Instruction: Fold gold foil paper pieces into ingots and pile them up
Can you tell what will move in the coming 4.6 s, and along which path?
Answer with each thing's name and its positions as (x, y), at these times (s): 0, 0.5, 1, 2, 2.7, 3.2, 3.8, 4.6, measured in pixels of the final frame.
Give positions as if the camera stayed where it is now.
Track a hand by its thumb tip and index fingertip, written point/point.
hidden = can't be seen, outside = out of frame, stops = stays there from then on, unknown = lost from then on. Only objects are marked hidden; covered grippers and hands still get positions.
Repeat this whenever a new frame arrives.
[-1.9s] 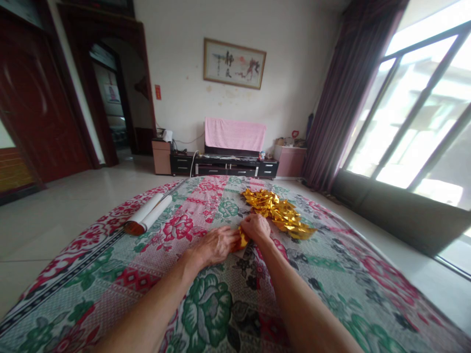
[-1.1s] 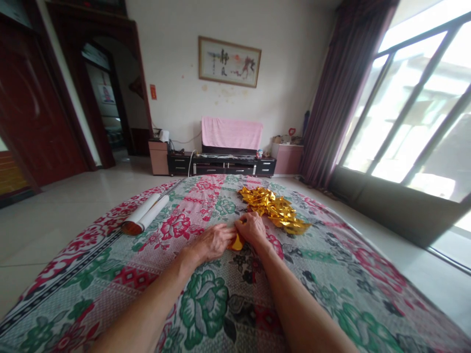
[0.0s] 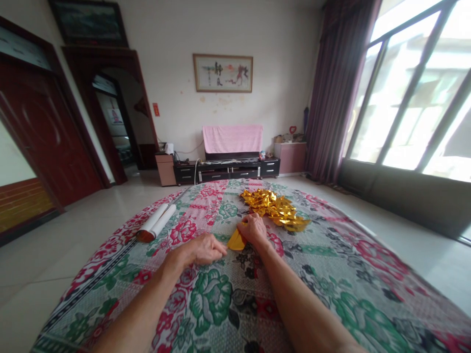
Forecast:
gold foil paper with white backing: (235, 240) (241, 235) (237, 227) (232, 220) stops
left hand: (218, 255)/(228, 258) (238, 231)/(238, 225) (230, 223)/(234, 225) (221, 219)/(224, 223) (222, 220)/(225, 223) (222, 219)/(226, 221) (229, 222)/(234, 217) unknown
right hand: (242, 224)/(243, 223) (251, 213)/(247, 214) (244, 215)/(244, 210) (236, 216)/(235, 209) (233, 216)/(235, 215) (235, 215)/(237, 212) (236, 218)/(233, 214) (236, 219)/(232, 214)

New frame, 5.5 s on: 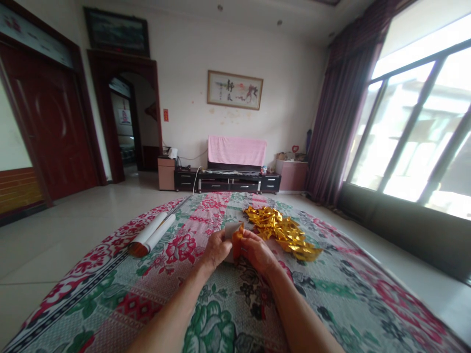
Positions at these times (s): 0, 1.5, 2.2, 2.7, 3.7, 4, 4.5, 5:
left hand: (231, 241)/(237, 237) (233, 240)/(236, 240) (231, 239)/(236, 237) (233, 237)/(233, 234) (232, 236)/(231, 234) (228, 235)/(229, 233) (231, 231)/(234, 233) (238, 241)/(237, 235)
right hand: (243, 241)/(238, 233) (243, 238)/(239, 236) (239, 235)/(234, 231) (244, 231)/(236, 232) (240, 230)/(243, 230) (242, 228)/(237, 229) (239, 232)/(240, 223) (245, 227)/(243, 223)

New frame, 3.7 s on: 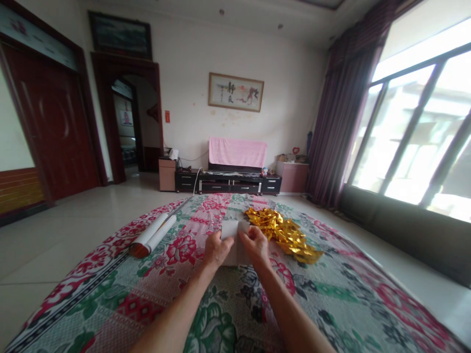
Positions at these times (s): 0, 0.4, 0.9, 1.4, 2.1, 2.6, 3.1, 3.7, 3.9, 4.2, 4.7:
gold foil paper with white backing: (235, 243) (233, 242) (233, 242) (236, 246) (237, 252) (237, 261) (237, 257) (240, 261) (240, 261) (241, 259) (243, 258)
left hand: (233, 237)/(232, 236) (229, 237)/(230, 235) (232, 233)/(234, 234) (239, 243)/(238, 237) (233, 251)/(231, 223) (237, 251)/(242, 252) (229, 249)/(236, 247) (232, 259)/(238, 253) (233, 259)/(241, 255) (233, 260)/(241, 264) (243, 264)/(241, 263)
right hand: (241, 232)/(244, 232) (243, 229)/(238, 231) (240, 234)/(240, 225) (246, 229)/(243, 225) (245, 234)/(246, 231) (242, 240)/(242, 236) (244, 240)/(243, 237) (244, 243)/(243, 239) (244, 243)/(243, 243) (247, 243)/(244, 241) (252, 247)/(247, 247)

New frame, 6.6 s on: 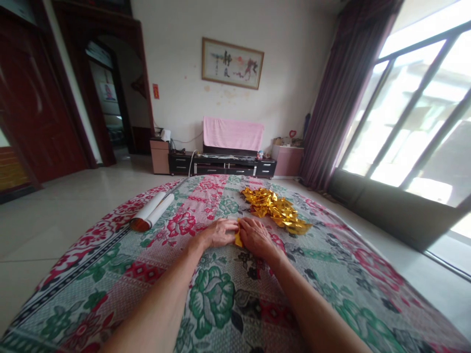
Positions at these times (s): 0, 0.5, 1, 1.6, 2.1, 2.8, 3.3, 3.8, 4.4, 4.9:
gold foil paper with white backing: (238, 239) (237, 237) (238, 234) (235, 232) stops
left hand: (233, 237)/(242, 232) (232, 236)/(242, 232) (236, 242)/(242, 232) (234, 240)/(241, 225) (228, 223)/(226, 222) (228, 217)/(228, 220) (230, 219)/(231, 215) (231, 220)/(236, 221) stops

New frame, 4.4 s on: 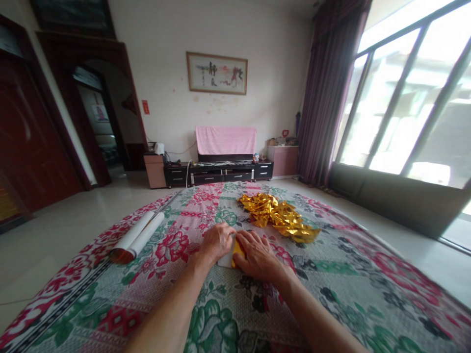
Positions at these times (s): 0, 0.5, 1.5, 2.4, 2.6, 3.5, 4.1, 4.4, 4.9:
left hand: (230, 235)/(235, 235) (230, 235)/(235, 235) (230, 236)/(232, 240) (230, 238)/(233, 242) (229, 239)/(234, 243) (229, 244)/(233, 248) (217, 242)/(224, 245) (220, 238)/(232, 235) (226, 242)/(239, 240)

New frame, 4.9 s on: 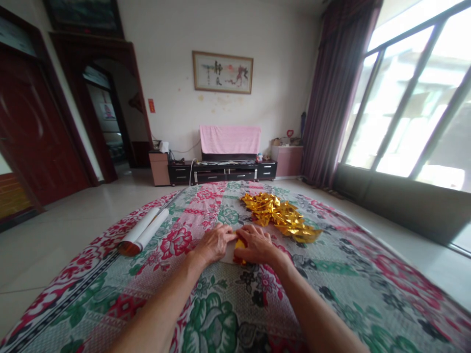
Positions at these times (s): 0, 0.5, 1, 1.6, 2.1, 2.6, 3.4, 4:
left hand: (229, 239)/(240, 238) (231, 240)/(241, 240) (227, 242)/(238, 240) (233, 250)/(238, 240) (235, 254)/(239, 241) (235, 254)/(239, 239) (235, 253)/(237, 242) (212, 257)/(224, 250)
right hand: (237, 252)/(235, 237) (243, 241)/(234, 234) (239, 242)/(234, 235) (239, 244)/(236, 238) (242, 244)/(242, 245) (242, 260)/(240, 240) (241, 241)/(232, 238) (239, 241)/(232, 242)

